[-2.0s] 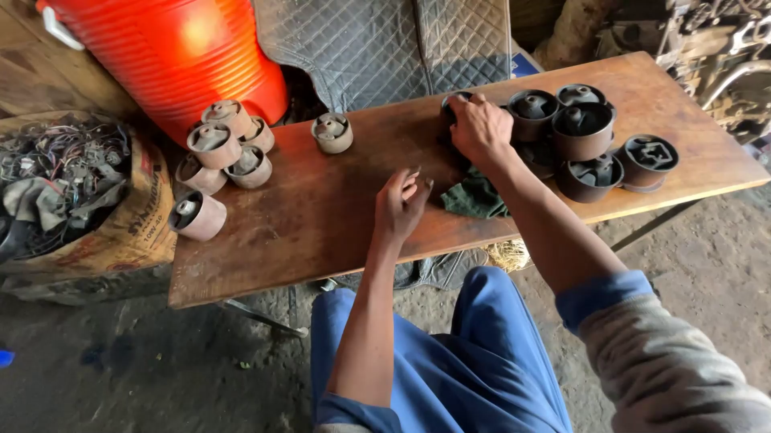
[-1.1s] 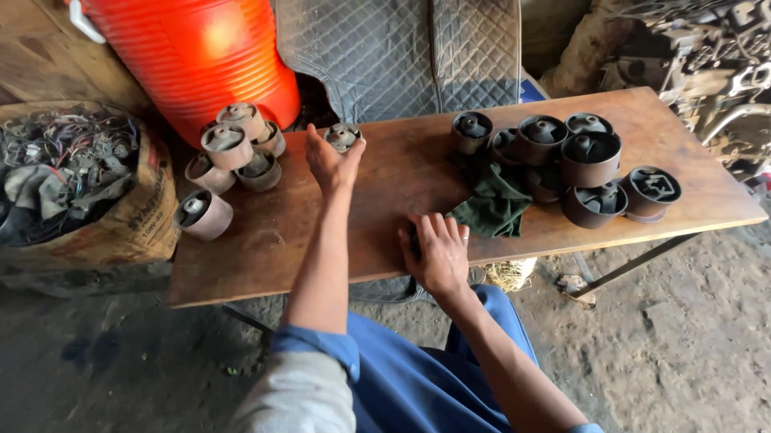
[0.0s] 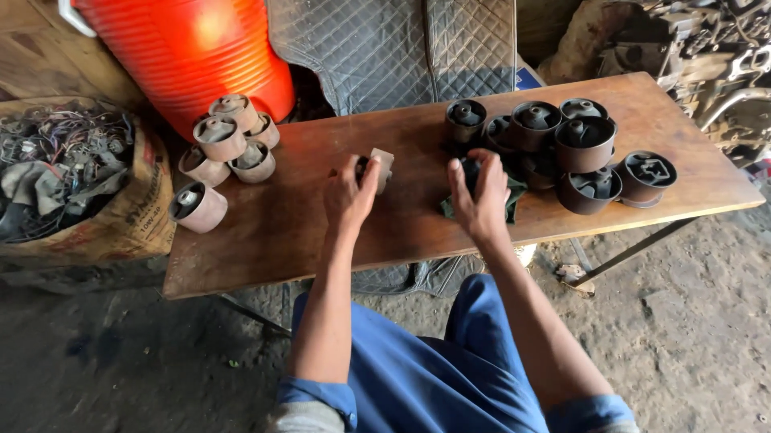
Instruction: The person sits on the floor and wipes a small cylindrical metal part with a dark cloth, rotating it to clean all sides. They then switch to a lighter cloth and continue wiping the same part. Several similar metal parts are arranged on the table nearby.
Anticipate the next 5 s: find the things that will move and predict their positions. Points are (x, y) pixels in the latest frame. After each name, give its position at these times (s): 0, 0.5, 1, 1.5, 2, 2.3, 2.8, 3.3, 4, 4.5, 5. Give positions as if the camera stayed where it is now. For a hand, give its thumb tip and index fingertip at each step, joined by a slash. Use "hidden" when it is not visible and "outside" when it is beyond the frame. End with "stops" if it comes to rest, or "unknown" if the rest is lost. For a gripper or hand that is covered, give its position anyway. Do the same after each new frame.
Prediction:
small rusty cylindrical metal bushing: (377, 171) (374, 165) (375, 177) (371, 181) (382, 195) (385, 197) (391, 199) (397, 201) stops
dark green cloth: (482, 192) (471, 191) (500, 173) (491, 90) (367, 195) (379, 198) (377, 193) (383, 179) (415, 142) (434, 210) (437, 217)
left hand: (376, 161)/(367, 164) (399, 175)/(360, 164) (395, 189)/(360, 174) (390, 185)/(363, 189) (405, 191)/(374, 186) (400, 202)/(396, 207) (412, 204)/(395, 198) (415, 205)/(393, 199) (417, 204)/(384, 182) (413, 210)/(382, 186) (419, 198)/(385, 181)
right hand: (454, 162)/(471, 156) (481, 164)/(489, 147) (525, 147)/(532, 143) (542, 37)/outside (389, 154)/(395, 160) (387, 209)/(382, 173) (386, 191)/(383, 169) (387, 170)/(393, 169) (417, 139)/(429, 130) (437, 229)/(443, 209) (445, 227)/(447, 204)

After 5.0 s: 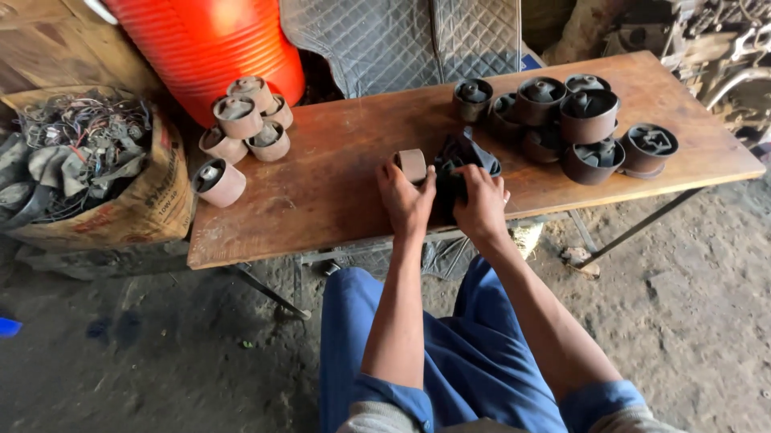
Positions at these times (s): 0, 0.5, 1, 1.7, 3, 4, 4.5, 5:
dark green cloth: (451, 180) (406, 169) (427, 157) (449, 118) (401, 150) (446, 158) (404, 154) (421, 156)
left hand: (430, 170)/(397, 154) (400, 165)/(409, 163) (426, 183)/(402, 163) (427, 169)/(396, 153) (424, 168)/(405, 156) (427, 166)/(402, 151) (415, 154)/(412, 160) (432, 170)/(399, 148)
right hand: (456, 198)/(458, 175) (411, 178)/(406, 160) (406, 144)/(413, 154) (455, 138)/(453, 114) (395, 142)/(394, 138) (452, 153)/(452, 141) (407, 161)/(411, 150) (404, 133)/(404, 134)

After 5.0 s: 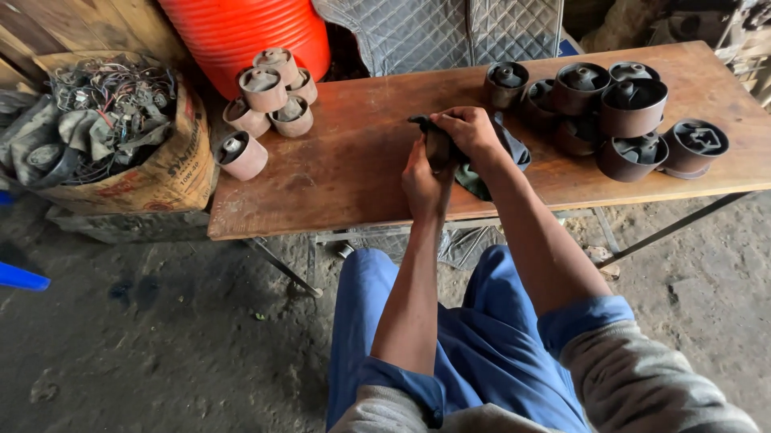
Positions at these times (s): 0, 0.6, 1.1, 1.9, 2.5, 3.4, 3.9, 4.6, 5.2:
dark green cloth: (448, 142) (483, 151) (478, 168) (438, 147) (436, 136) (483, 126) (447, 149) (441, 127) (478, 134)
left hand: (459, 157)/(427, 132) (455, 156)/(424, 136) (453, 163)/(424, 139) (449, 153)/(440, 152) (457, 159)/(430, 140) (459, 155)/(424, 138) (448, 158)/(436, 141) stops
right hand: (432, 117)/(432, 118) (505, 135)/(505, 134) (466, 189)/(476, 181) (431, 146)/(433, 131) (428, 128)/(430, 123) (496, 116)/(491, 107) (441, 159)/(440, 132) (438, 116)/(439, 117) (496, 123)/(490, 117)

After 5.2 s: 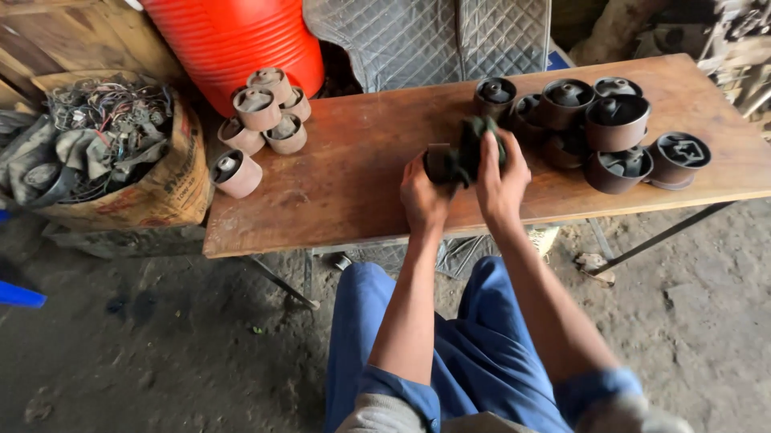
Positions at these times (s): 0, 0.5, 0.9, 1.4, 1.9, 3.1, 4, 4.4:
small rusty cylindrical metal bushing: (438, 164) (443, 175) (442, 175) (441, 176) (442, 175) (430, 181) (429, 172) (429, 173)
dark green cloth: (473, 148) (511, 176) (444, 171) (448, 146) (480, 141) (436, 162) (449, 170) (448, 173)
left hand: (461, 178)/(429, 150) (463, 184)/(431, 177) (436, 177)/(441, 177) (465, 186)/(437, 164) (462, 183)/(430, 155) (448, 194)/(431, 145) (443, 199)/(430, 148) (441, 200)/(429, 149)
right hand: (491, 136)/(485, 131) (533, 177)/(528, 170) (437, 184)/(440, 159) (438, 149)/(442, 149) (478, 127)/(479, 137) (433, 167)/(428, 151) (444, 173)/(443, 154) (445, 179)/(451, 163)

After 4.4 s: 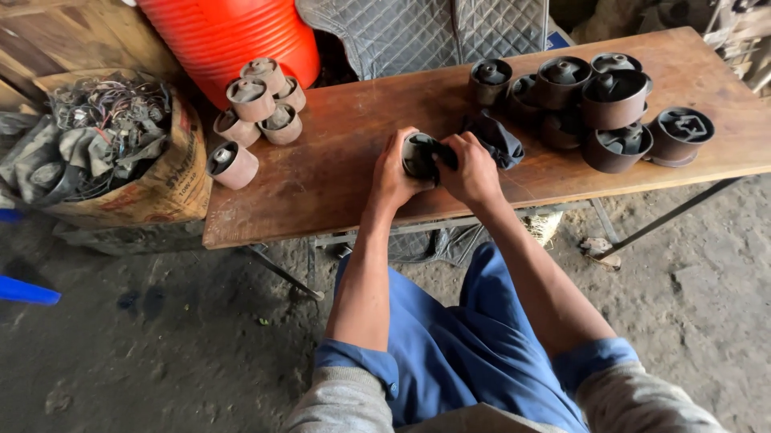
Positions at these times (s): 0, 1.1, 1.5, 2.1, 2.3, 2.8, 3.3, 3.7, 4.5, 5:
dark green cloth: (438, 156) (435, 161) (430, 154) (413, 163) (406, 160) (397, 155) (396, 162) (398, 163) (404, 164) (417, 171)
left hand: (432, 184)/(418, 132) (432, 184)/(417, 131) (430, 180)/(417, 130) (420, 172)/(412, 134) (423, 167)/(415, 131) (423, 165)/(414, 131) (422, 160)/(413, 131) (422, 156)/(415, 131) (426, 185)/(414, 132) (427, 179)/(416, 132)
right hand: (436, 162)/(441, 146) (435, 164)/(433, 147) (431, 154)/(433, 137) (413, 174)/(409, 153) (412, 169)/(411, 143) (404, 165)/(410, 149) (409, 175)/(409, 157) (415, 177)/(409, 152) (422, 181)/(414, 159) (433, 183)/(427, 169)

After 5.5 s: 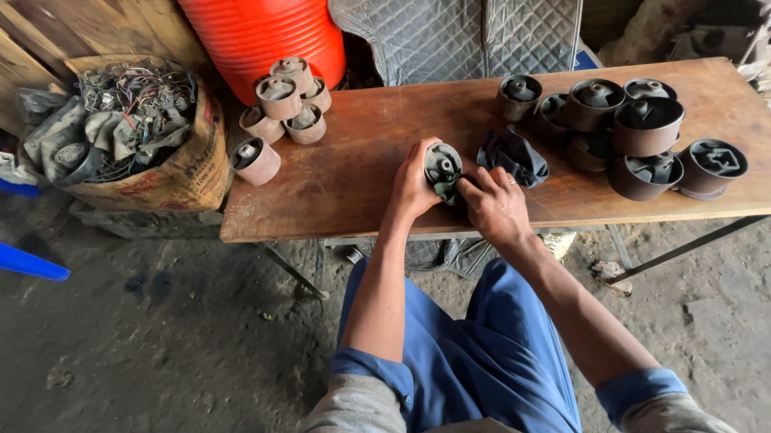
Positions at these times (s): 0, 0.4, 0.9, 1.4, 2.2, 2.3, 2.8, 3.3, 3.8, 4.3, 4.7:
dark green cloth: (449, 191) (461, 186) (448, 181) (450, 152) (434, 183) (439, 180) (436, 174) (454, 193) (483, 151) (431, 178) (429, 184)
right hand: (469, 190)/(460, 185) (465, 191)/(460, 175) (444, 190)/(445, 166) (444, 163)/(461, 148) (449, 197)/(440, 177) (451, 189)/(442, 172) (447, 190)/(434, 159) (460, 199)/(447, 176) (474, 166)/(485, 158) (431, 186)/(434, 166) (431, 191)/(433, 168)

